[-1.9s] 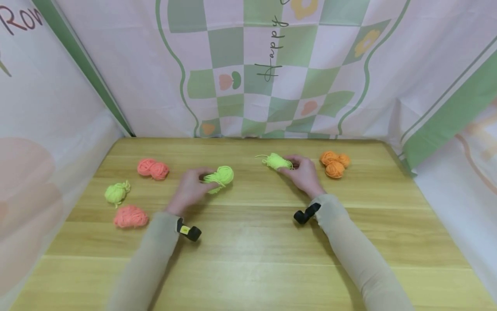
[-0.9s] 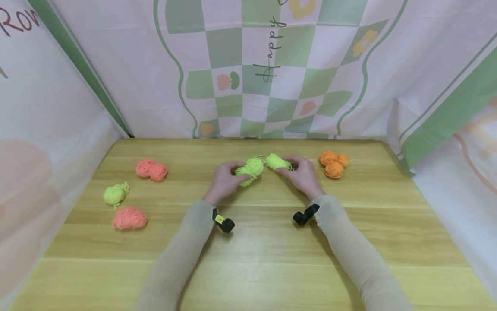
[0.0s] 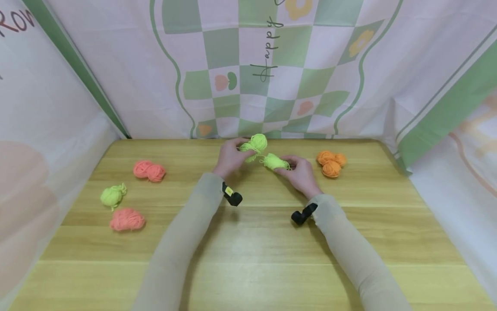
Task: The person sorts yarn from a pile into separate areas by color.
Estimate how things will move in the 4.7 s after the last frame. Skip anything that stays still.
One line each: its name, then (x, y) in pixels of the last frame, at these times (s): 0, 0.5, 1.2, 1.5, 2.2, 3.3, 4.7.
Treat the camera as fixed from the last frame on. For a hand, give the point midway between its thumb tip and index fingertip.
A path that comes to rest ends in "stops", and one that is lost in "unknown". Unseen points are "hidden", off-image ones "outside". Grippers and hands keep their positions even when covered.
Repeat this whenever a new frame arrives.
large lime green yarn bundle: (256, 143) (258, 150) (259, 153) stops
left hand: (264, 147) (267, 151) (267, 150) (263, 145) (254, 137) (234, 137) (176, 154)

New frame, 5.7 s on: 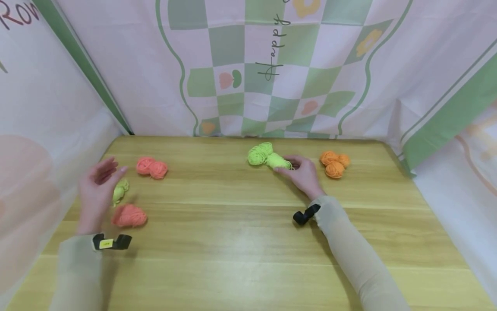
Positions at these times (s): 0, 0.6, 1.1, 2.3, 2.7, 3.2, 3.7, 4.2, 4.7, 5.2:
small lime green yarn ball: (120, 191) (120, 191) (115, 190) (114, 188) (114, 182) (124, 174) (150, 168) (178, 164) (201, 165) (219, 167)
left hand: (131, 163) (118, 171) (123, 184) (126, 187) (126, 180) (135, 171) (163, 166) (188, 164) (212, 165) (231, 167)

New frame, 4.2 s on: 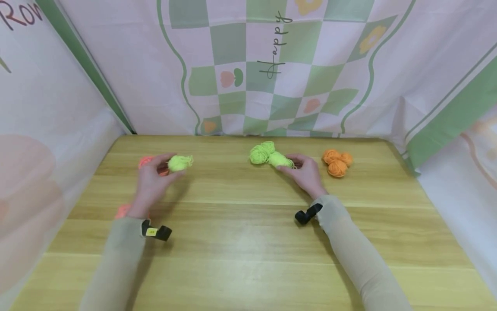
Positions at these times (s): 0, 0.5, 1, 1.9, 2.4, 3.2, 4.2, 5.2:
small lime green yarn ball: (179, 163) (203, 164) (221, 166) (249, 177) (257, 180) (265, 169) stops
left hand: (190, 163) (214, 164) (233, 166) (260, 178) (269, 181) (276, 170) (277, 170) (267, 167)

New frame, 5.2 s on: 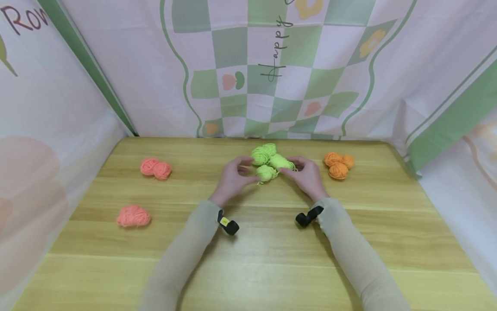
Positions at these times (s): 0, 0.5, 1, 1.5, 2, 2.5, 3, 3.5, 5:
left hand: (268, 169) (248, 165) (220, 167) (187, 170) (169, 179) (154, 184) (144, 185) (138, 184) (146, 210)

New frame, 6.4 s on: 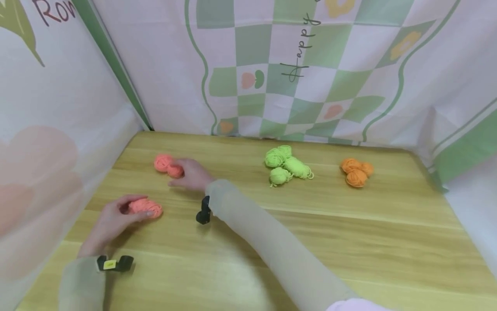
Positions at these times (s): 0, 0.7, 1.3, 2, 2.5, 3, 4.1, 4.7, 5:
two-lobed pink yarn bundle: (169, 166) (183, 174) (196, 177) (206, 179) (208, 175) (211, 159) stops
oblong pink yarn bundle: (145, 208) (145, 210) (147, 206) (146, 207) (149, 206) (149, 205) (151, 195) (171, 178) (184, 176)
left hand: (158, 204) (160, 206) (160, 204) (160, 205) (162, 205) (162, 204) (163, 194) (183, 179) (194, 176)
right hand: (180, 173) (195, 179) (208, 182) (220, 185) (222, 181) (222, 163) stops

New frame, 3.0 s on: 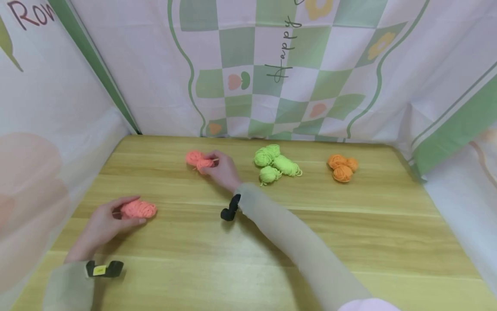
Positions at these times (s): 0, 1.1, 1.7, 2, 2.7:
oblong pink yarn bundle: (139, 209) (141, 198) (161, 181) (173, 178) (184, 176)
left hand: (153, 208) (153, 197) (173, 181) (184, 178) (194, 176)

